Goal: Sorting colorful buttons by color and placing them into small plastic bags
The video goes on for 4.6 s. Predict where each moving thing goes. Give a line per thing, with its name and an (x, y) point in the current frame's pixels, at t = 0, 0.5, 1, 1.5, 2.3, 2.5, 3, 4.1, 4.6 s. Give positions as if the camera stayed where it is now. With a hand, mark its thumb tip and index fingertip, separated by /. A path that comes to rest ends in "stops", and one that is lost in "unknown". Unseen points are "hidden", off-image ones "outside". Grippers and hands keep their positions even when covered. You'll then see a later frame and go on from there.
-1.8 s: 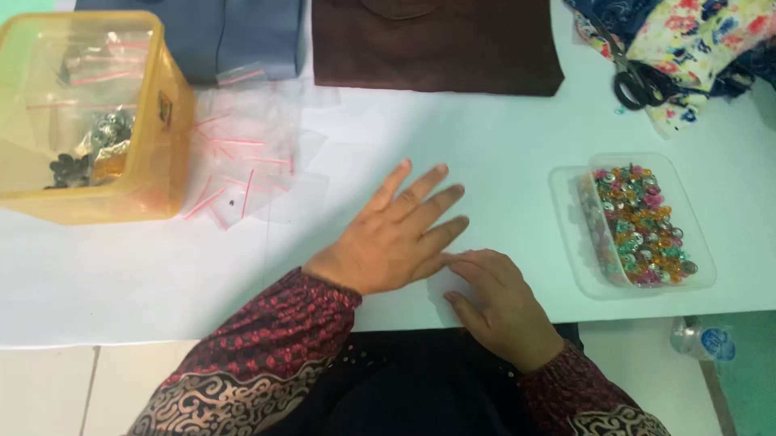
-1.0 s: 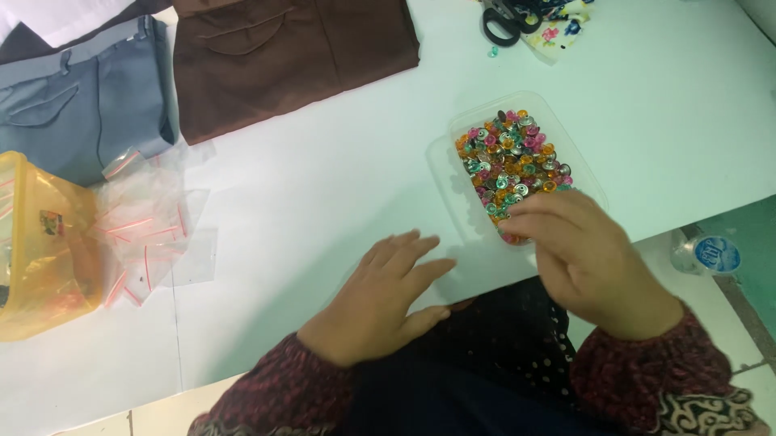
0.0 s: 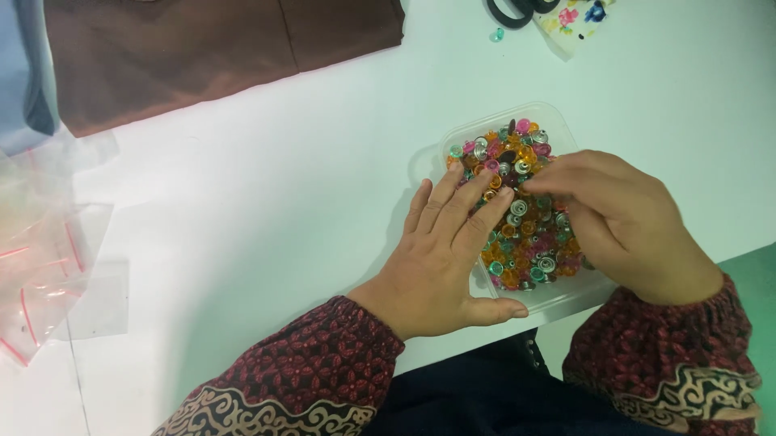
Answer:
left hand: (524, 313)/(507, 194) (524, 307)/(514, 241) (522, 301)/(496, 264) (523, 303)/(499, 270) (527, 304)/(501, 270) (526, 306)/(502, 269) (525, 307)/(503, 264) (339, 384)/(312, 339) (344, 387)/(319, 345)
right hand: (572, 193)/(531, 181) (550, 252)/(536, 253) (555, 247)/(538, 250) (560, 244)/(547, 248) (540, 247)/(549, 264) (538, 247)/(548, 258) (540, 238)/(554, 259) (337, 333)/(320, 337) (480, 356)/(465, 342)

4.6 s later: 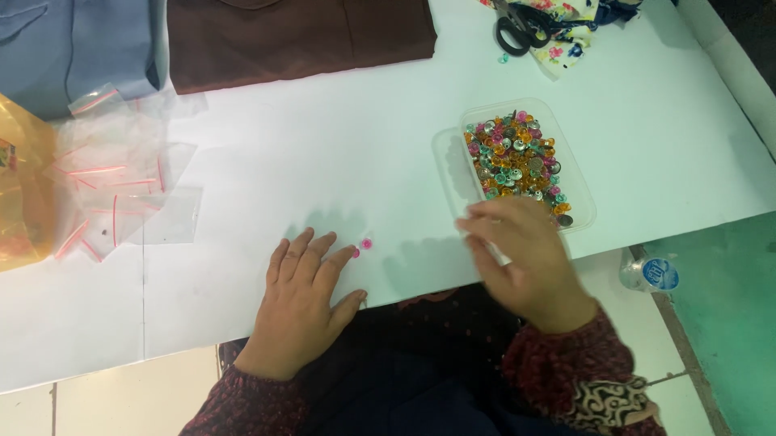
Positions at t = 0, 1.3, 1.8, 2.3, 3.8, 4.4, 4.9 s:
pink button: hidden hidden hidden (419, 225) (332, 247) stops
pink button: hidden hidden hidden (484, 242) (365, 251) stops
left hand: (361, 292)/(348, 251) (509, 190)/(501, 199) (513, 184)/(503, 193) (418, 226)/(411, 225) (472, 252)/(482, 235) (480, 256)/(489, 234) (480, 256)/(490, 236)
right hand: (471, 238)/(461, 223) (531, 219)/(549, 218) (529, 214)/(542, 207) (481, 241)/(488, 238) (549, 233)/(518, 228) (540, 205)/(518, 198) (510, 222)/(526, 229)

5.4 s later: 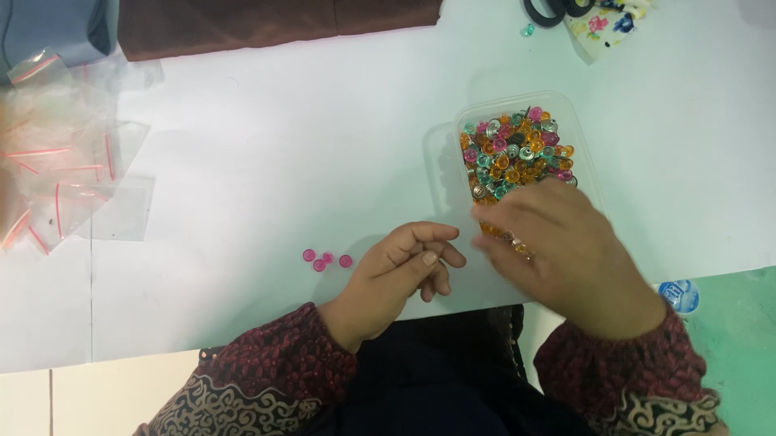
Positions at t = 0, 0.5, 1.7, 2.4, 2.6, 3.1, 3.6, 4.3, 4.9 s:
left hand: (433, 253)/(454, 235) (433, 274)/(469, 280) (292, 274)/(302, 232) (327, 311)/(324, 243) (345, 320)/(344, 260) (478, 344)/(508, 300) (543, 146)/(540, 144) (537, 139)/(536, 142) (301, 260)/(296, 257)
right hand: (481, 240)/(479, 214) (513, 179)/(498, 171) (344, 253)/(319, 246) (349, 257)/(323, 246) (371, 277)/(344, 264) (586, 225)/(562, 223) (567, 149)/(551, 125) (565, 140)/(556, 123) (471, 220)/(466, 203)

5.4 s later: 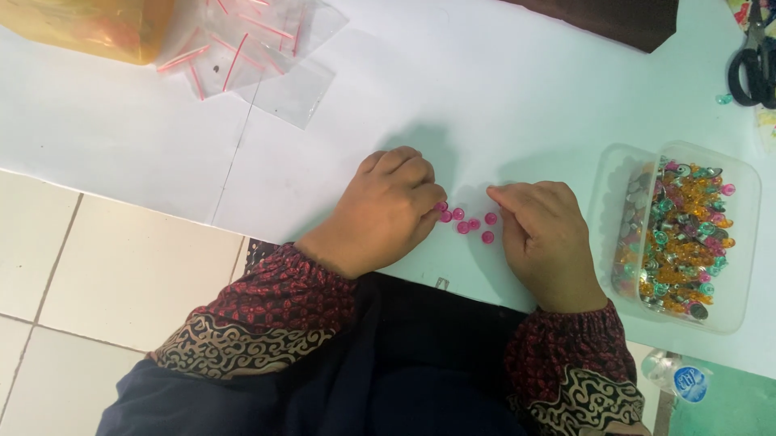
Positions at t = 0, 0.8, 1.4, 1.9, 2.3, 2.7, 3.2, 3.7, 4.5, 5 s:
pink button: (590, 226) (483, 208) stops
left hand: (433, 211)/(434, 198) (417, 207)/(433, 193) (427, 217)/(446, 202) (474, 286)/(512, 263) (570, 326)/(614, 313) (633, 326)/(650, 293) (626, 320)/(636, 290) (642, 323)/(649, 295) (456, 255)/(456, 246) (414, 203)/(415, 202)
right hand: (506, 204)/(492, 189) (518, 217)/(505, 197) (493, 238)/(497, 206) (522, 249)/(518, 233) (775, 265)/(760, 251) (721, 254)/(703, 224) (720, 252)/(697, 230) (677, 305)/(674, 305) (462, 251)/(452, 249) (489, 206)/(483, 196)

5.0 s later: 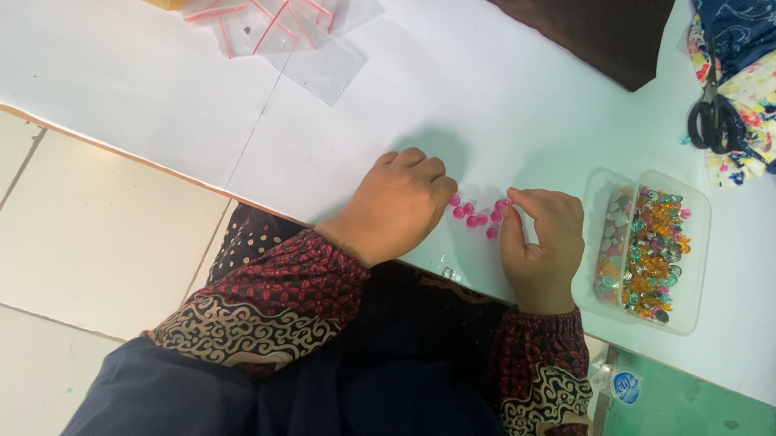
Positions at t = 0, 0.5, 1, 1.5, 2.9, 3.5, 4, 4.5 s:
left hand: (439, 194)/(439, 193) (436, 200)/(448, 190) (434, 204)/(448, 194) (433, 204)/(446, 192) (436, 199)/(445, 191) (435, 200)/(437, 188) (445, 214)/(440, 201) (445, 209)/(441, 189)
right hand: (510, 203)/(510, 192) (525, 215)/(519, 200) (495, 237)/(514, 214) (494, 234)/(514, 213) (496, 230)/(502, 222) (484, 238)/(488, 218) stops

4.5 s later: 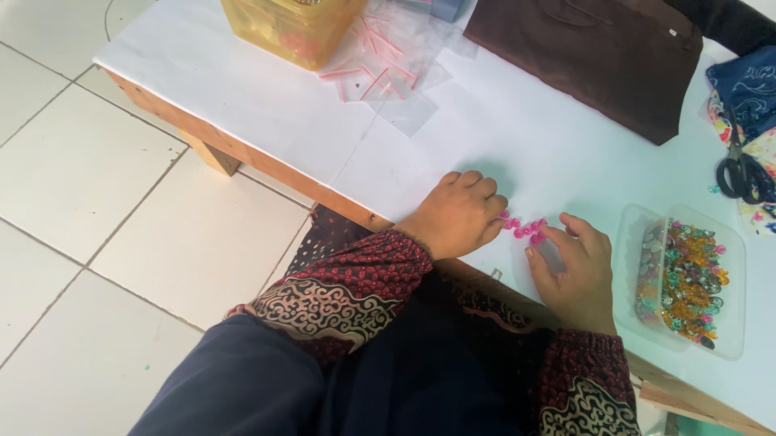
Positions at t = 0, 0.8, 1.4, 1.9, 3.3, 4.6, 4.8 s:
small clear zip bag: (406, 108) (399, 108) (458, 176) (512, 273) (509, 310) (504, 302) (502, 303)
left hand: (500, 221)/(497, 206) (421, 156)/(418, 112) (435, 176)/(438, 180) (475, 229)/(480, 237) (511, 318)/(527, 283) (508, 333)/(522, 286) (505, 333)/(520, 287)
right hand: (529, 249)/(542, 232) (529, 252)/(539, 232) (543, 246)/(558, 235) (533, 309)/(527, 275) (525, 316)/(507, 314) (550, 226)/(541, 220) (555, 228)/(544, 223)

